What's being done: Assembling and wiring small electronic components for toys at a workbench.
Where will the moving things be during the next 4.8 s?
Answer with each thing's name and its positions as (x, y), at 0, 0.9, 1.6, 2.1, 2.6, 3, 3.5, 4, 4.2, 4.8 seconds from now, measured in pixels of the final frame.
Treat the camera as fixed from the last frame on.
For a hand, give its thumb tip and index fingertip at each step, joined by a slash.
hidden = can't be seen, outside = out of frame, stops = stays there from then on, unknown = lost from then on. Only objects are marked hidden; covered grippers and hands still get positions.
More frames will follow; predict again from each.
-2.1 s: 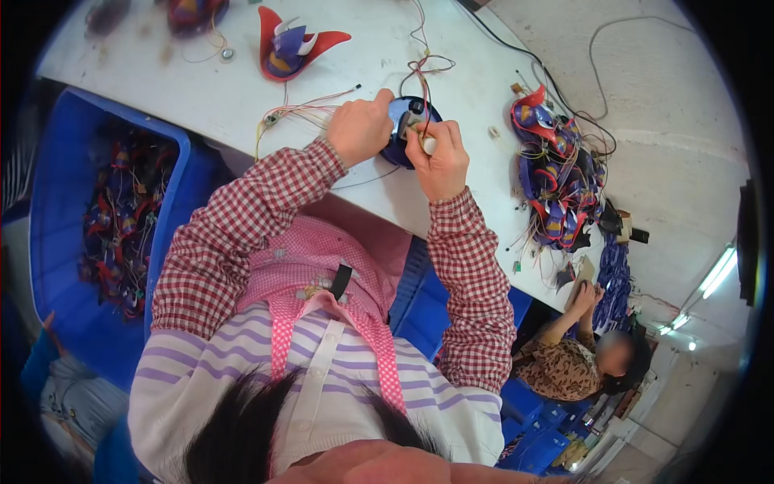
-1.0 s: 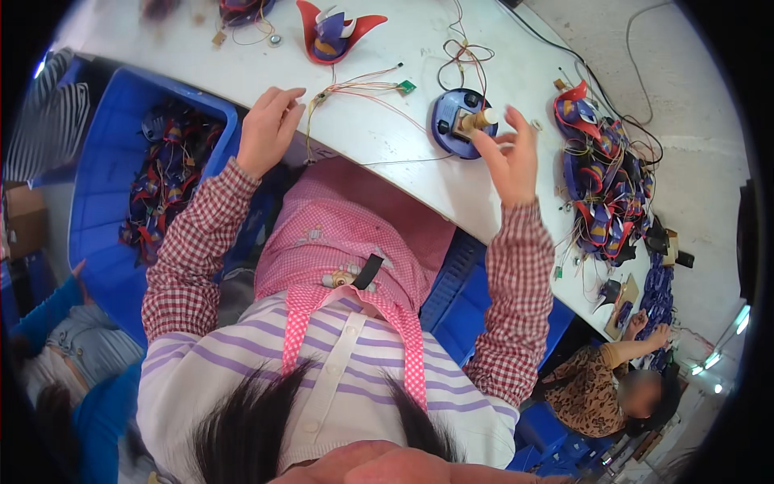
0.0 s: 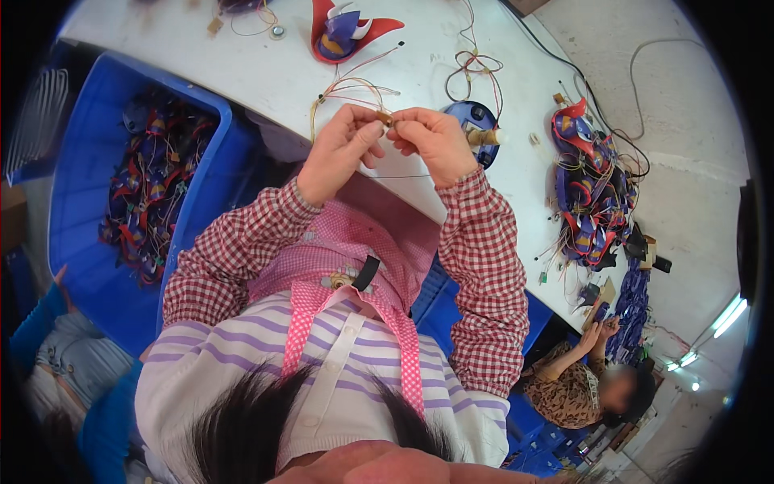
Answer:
small circuit board on thin wires: (386, 120) (386, 167) (391, 154) (390, 157) (392, 157) (393, 156) (394, 151) stops
left hand: (379, 129)/(381, 125) (349, 139)/(337, 116) (336, 106)/(331, 102) unknown
right hand: (401, 126)/(388, 119) (394, 169)/(388, 159) (401, 154)/(394, 148) (403, 154)/(395, 148) (405, 154)/(397, 147) (406, 152)/(398, 146) (407, 148)/(399, 141) (400, 147)/(395, 137) (404, 148)/(398, 137) (407, 147)/(400, 137)

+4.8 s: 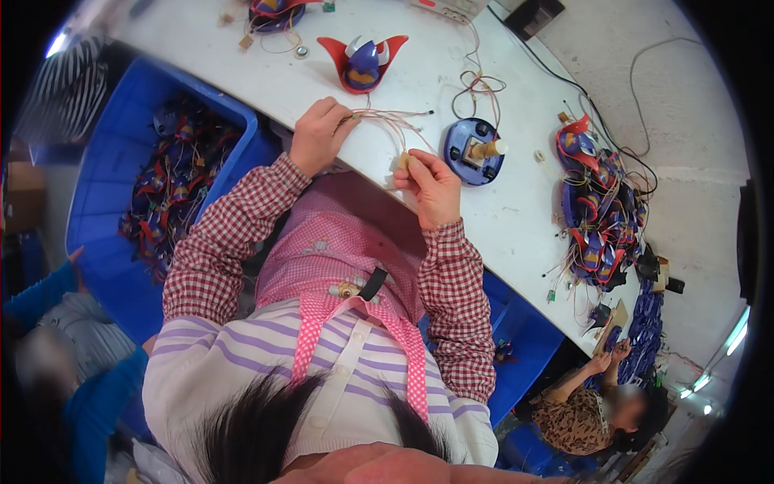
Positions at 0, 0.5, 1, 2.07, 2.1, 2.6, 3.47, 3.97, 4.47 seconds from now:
small circuit board on thin wires: (404, 161) (402, 154) (406, 158) (385, 163) (385, 163) (387, 162) (402, 161) stops
left hand: (355, 118)/(351, 113) (341, 131)/(341, 108) (330, 190)/(332, 175) (377, 161)/(376, 164) (377, 162)/(375, 165) (381, 160)/(380, 166) (377, 181)/(375, 169) (335, 140)/(323, 114) (345, 129)/(342, 121)
right hand: (415, 161)/(410, 152) (409, 156)/(405, 147) (413, 161)/(411, 146) (393, 180)/(398, 163) (394, 181)/(398, 163) (395, 178)/(394, 164) (408, 159)/(406, 150) (415, 159)/(413, 152) (414, 157)/(414, 152)

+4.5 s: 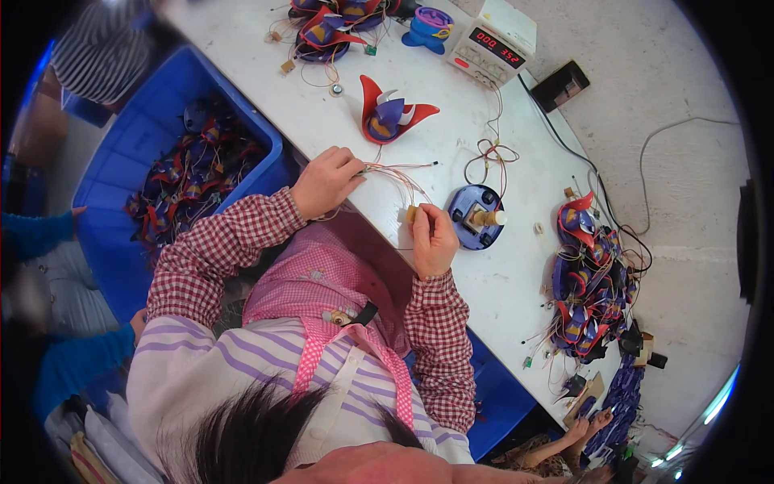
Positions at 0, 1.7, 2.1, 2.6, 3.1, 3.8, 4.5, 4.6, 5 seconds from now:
small circuit board on thin wires: (411, 214) hidden (409, 210) hidden hidden hidden hidden hidden (427, 210)

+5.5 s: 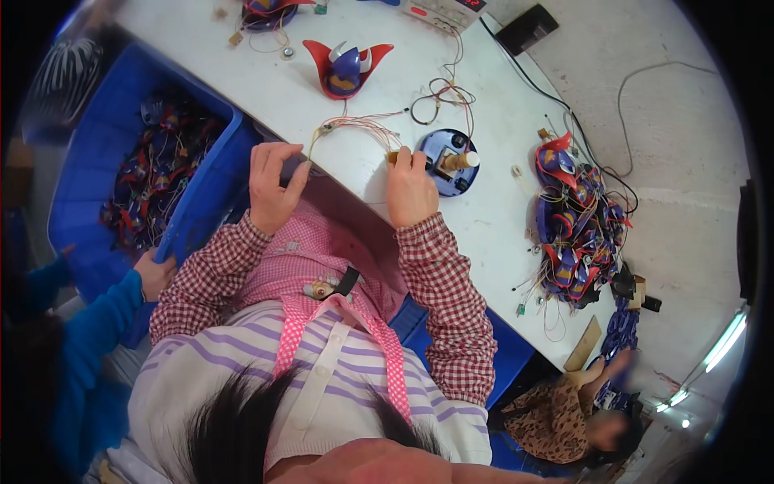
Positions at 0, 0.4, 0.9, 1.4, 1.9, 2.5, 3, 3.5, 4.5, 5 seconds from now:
small circuit board on thin wires: (393, 157) (372, 160) (369, 170) (368, 171) (367, 174) (373, 168) stops
left hand: (304, 171)/(299, 151) (361, 165)/(365, 171) (361, 167)/(361, 178) (362, 173)/(362, 182) (363, 178)/(361, 186) (321, 130)/(318, 117) (326, 129)/(327, 122) (326, 130)/(325, 125) (330, 126)/(330, 122) (330, 134)/(327, 118)
right hand: (396, 168)/(401, 157) (377, 169)/(382, 158) (380, 183)/(378, 170) (379, 186)/(380, 170) (375, 181)/(376, 168) (375, 173)/(374, 166) (375, 172)/(374, 167) (378, 171)/(378, 166) stops

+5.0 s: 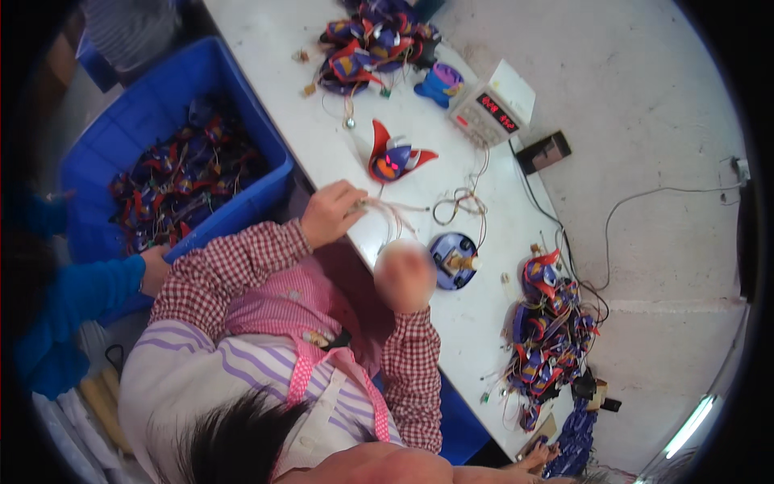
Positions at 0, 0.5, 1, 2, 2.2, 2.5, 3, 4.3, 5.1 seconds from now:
wired test plug with tan handle: (461, 261) (461, 261) (461, 261) (461, 261) (461, 261) (466, 259) (467, 260) (494, 276) (494, 274)
left hand: (361, 209)/(364, 194) (344, 219)/(345, 203) (342, 308)/(343, 305) (368, 320)/(373, 316) (394, 301)/(403, 286) (435, 286)/(456, 231) (440, 284)/(456, 231) (438, 276)/(450, 235) (392, 176)/(375, 143)
right hand: (395, 251)/(394, 247) (395, 249)/(394, 246) (395, 249)/(395, 246) (401, 264)/(414, 256) (440, 279)/(457, 272) (455, 258)/(472, 248) (453, 255)/(462, 251) (499, 268)/(503, 271) (361, 204)/(375, 191)

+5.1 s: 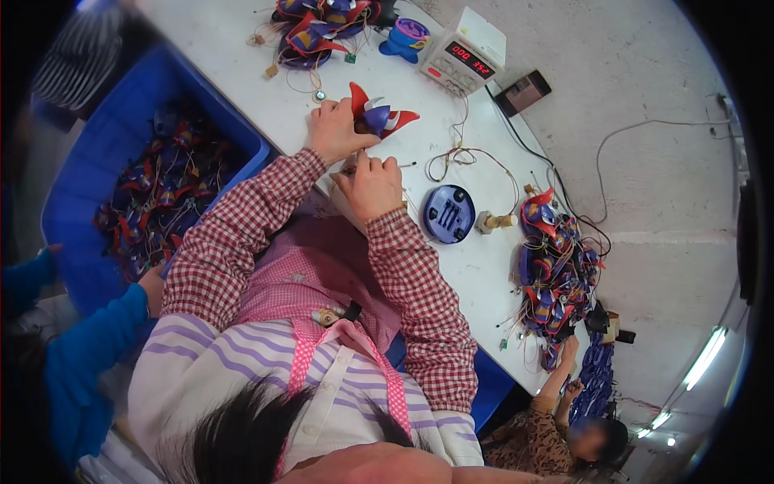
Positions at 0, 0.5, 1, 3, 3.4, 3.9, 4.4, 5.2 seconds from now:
purple toy head with red collar: (376, 117) (374, 118) (452, 196) outside (208, 23) hidden hidden hidden
round blue toy base: (449, 213) (449, 213) (449, 223) (202, 16) (211, 40) hidden hidden hidden
purple and red toy with base and wires: (539, 215) (539, 215) (539, 215) (539, 215) (539, 215) (539, 215) (539, 215) (524, 214)
left hand: (375, 140)/(351, 110) (377, 145)/(371, 108) (439, 215)/(442, 178) (196, 9)/(186, 1) (207, 40)/(186, 32) (268, 15)/outside (368, 75)/(384, 57) (516, 215)/(541, 198)
right hand: (348, 174)/(360, 159) (385, 183)/(398, 160) (458, 211)/(464, 202) (404, 208)/(410, 198) (408, 211)/(411, 203) (388, 202)/(395, 191) (502, 281)/(513, 277) (537, 206)/(537, 200)

